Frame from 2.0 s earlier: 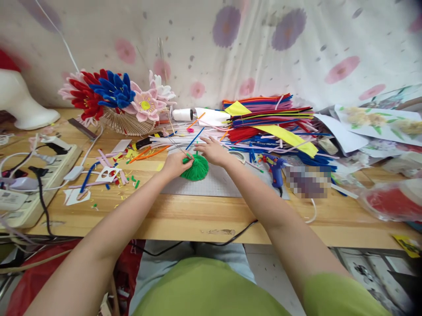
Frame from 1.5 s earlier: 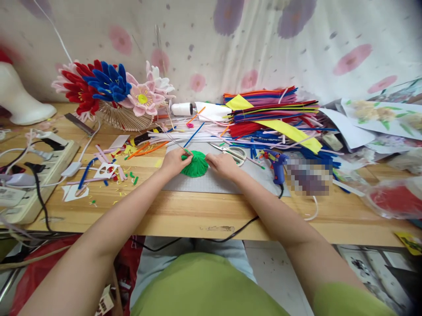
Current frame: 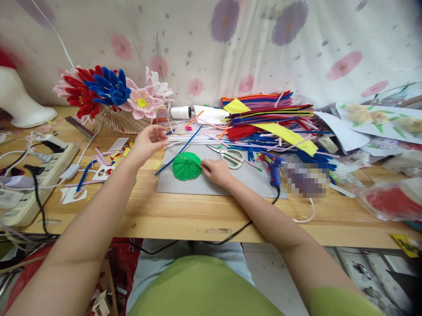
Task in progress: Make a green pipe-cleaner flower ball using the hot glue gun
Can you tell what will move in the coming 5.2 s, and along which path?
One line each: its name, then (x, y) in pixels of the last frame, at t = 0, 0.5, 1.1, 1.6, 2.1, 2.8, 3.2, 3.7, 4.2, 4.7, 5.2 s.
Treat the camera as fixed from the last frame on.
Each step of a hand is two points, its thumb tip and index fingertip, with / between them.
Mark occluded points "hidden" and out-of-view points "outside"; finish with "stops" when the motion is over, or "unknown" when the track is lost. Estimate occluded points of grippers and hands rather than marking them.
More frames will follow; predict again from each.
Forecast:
thin bent metal wire: (184, 144) (176, 148) (197, 145) (199, 131) (203, 142) stops
left hand: (173, 144)/(169, 133) (180, 161)/(181, 154) (192, 158)/(191, 160) (190, 154)/(188, 154) (192, 157)/(190, 154) (186, 155)/(190, 152) (188, 160)/(188, 158) (188, 158)/(186, 160) unknown
right hand: (201, 166)/(201, 167) (200, 168)/(200, 169) (193, 172)/(195, 173) (197, 164)/(197, 164) (194, 171)/(196, 173) stops

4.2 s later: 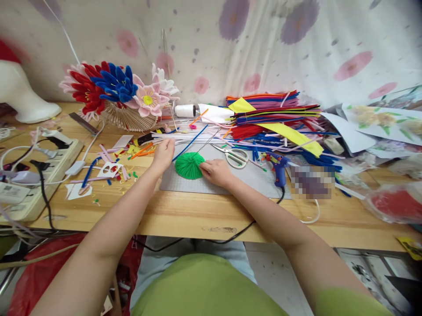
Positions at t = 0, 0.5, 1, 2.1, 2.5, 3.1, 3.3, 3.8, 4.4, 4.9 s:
thin bent metal wire: (208, 141) (207, 142) (207, 142) (206, 143) (197, 140) (200, 141) (199, 142) (199, 142) (199, 137) (196, 140)
right hand: (201, 168)/(203, 171) (200, 169)/(201, 170) (200, 168)/(201, 169) (201, 168)/(201, 168) (200, 168)/(201, 169) (201, 168)/(202, 170) (200, 169)/(202, 170) (199, 170)/(199, 169) (271, 179)/(282, 188) (269, 163)/(273, 164)

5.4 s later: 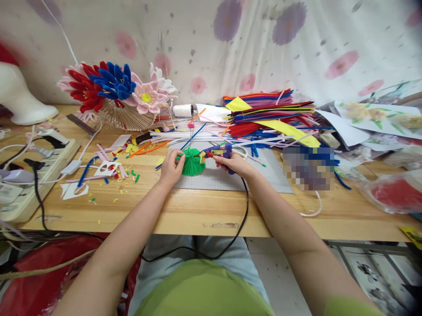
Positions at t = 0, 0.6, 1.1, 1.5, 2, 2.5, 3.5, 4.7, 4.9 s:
blue hot glue gun: (221, 154) (218, 153) (218, 152) (218, 154) (219, 151) (277, 153) (278, 164) stops
thin bent metal wire: (192, 137) (197, 135) (197, 134) (197, 135) (197, 134) (197, 135) (199, 135) (204, 138) (204, 138)
left hand: (184, 156)/(184, 156) (185, 157)/(186, 157) (185, 158)/(186, 158) (185, 158)/(186, 157) (185, 158)/(186, 158) (185, 158)/(186, 158) (191, 161)/(192, 161) (188, 162)/(190, 163) (187, 162)/(188, 164)
right hand: (213, 156)/(218, 165) (210, 157)/(216, 165) (211, 155)/(216, 161) (210, 158)/(218, 164) (212, 156)/(218, 163) (265, 151)/(264, 157) (212, 161)/(212, 161) (194, 155)/(194, 155) (194, 155)/(194, 153)

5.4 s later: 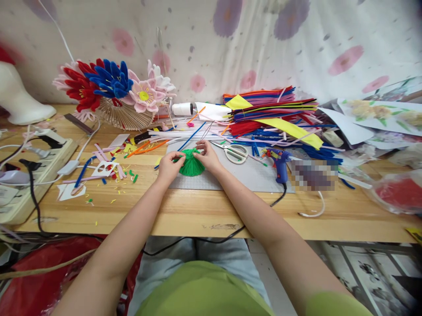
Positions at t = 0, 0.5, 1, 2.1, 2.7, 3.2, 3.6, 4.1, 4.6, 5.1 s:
thin bent metal wire: (203, 136) (203, 135) (201, 135) (200, 137) (198, 137) (196, 140) (195, 141) (194, 141) (189, 144) (184, 148)
right hand: (193, 154)/(197, 145) (193, 154)/(198, 146) (195, 151)/(199, 145) (202, 145)/(207, 145) (203, 144)/(206, 148) (203, 164)/(197, 152) (207, 154)/(209, 147) (210, 146)/(212, 153) (215, 140)/(221, 152) (205, 150)/(207, 153)

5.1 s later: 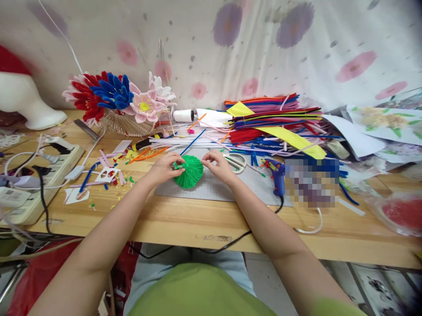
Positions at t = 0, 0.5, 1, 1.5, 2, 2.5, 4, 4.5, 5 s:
blue hot glue gun: (278, 175) (278, 175) (278, 175) (278, 175) (278, 175) (278, 175) (277, 174) (281, 169) (225, 162)
thin bent metal wire: (182, 157) (176, 161) (177, 162) (178, 161) (176, 157) (176, 157) (174, 153) stops
left hand: (184, 169)/(185, 165) (185, 174)/(191, 169) (184, 174)/(190, 156) (188, 174)/(189, 168) (189, 170)/(187, 169) (188, 170)/(188, 169) (189, 170)/(188, 170) (187, 166)/(189, 166) (186, 163)/(188, 164)
right hand: (201, 161)/(204, 163) (201, 163)/(202, 164) (189, 166)/(189, 167) (191, 166)/(192, 168) (193, 164)/(195, 167) (195, 167)/(194, 166) (268, 187)/(285, 195) (269, 170)/(272, 173) (216, 163)/(219, 171)

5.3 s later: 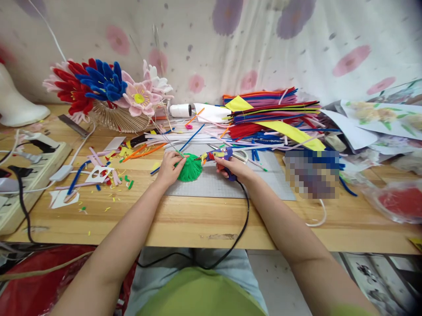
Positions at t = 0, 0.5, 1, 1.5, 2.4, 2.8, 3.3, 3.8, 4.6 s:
blue hot glue gun: (222, 158) (220, 157) (219, 157) (219, 157) (219, 158) (219, 158) (220, 158) (240, 158) (278, 164)
right hand: (213, 158)/(218, 168) (212, 158)/(218, 167) (211, 157)/(218, 167) (210, 157)/(217, 167) (211, 158)/(216, 168) (211, 159)/(217, 169) (211, 159)/(218, 169) (232, 158)/(232, 166) (268, 168)/(278, 167)

